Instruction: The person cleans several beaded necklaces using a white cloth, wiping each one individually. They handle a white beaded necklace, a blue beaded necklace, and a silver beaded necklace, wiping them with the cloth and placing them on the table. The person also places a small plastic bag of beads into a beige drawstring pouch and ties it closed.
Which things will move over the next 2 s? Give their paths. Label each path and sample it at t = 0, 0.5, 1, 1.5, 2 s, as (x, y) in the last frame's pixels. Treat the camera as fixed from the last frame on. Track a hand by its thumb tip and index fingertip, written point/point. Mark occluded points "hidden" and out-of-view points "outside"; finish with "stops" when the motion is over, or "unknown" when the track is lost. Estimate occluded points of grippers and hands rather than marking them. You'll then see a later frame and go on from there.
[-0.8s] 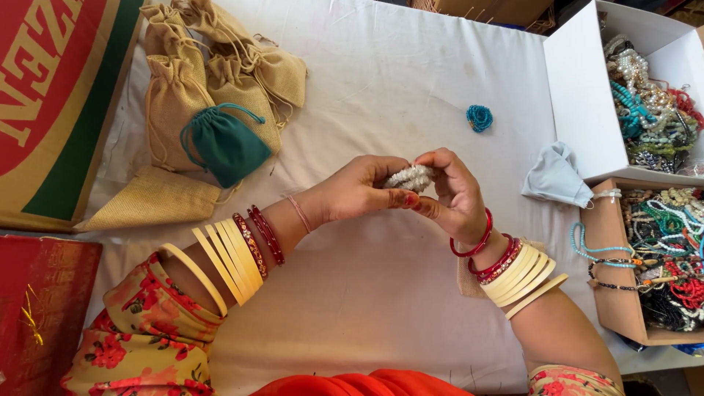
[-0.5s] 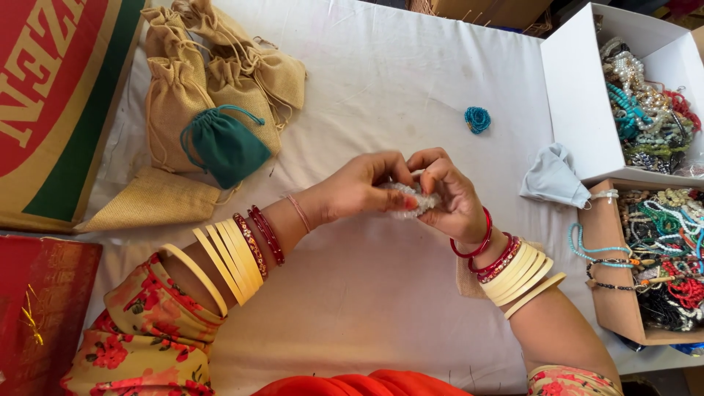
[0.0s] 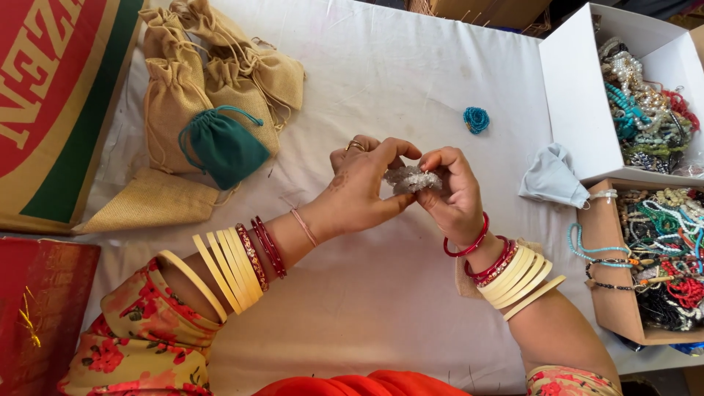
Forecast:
silvery white beaded necklace: (414, 179) (383, 148) (379, 154) (391, 173) (393, 181)
left hand: (409, 202)/(413, 155) (384, 149)/(376, 104) (391, 156)/(370, 118) (395, 182)/(397, 138) (407, 202)/(408, 157)
right hand: (415, 190)/(426, 167) (424, 165)/(422, 156) (395, 193)/(390, 187) (398, 195)/(411, 177) (404, 190)/(409, 177)

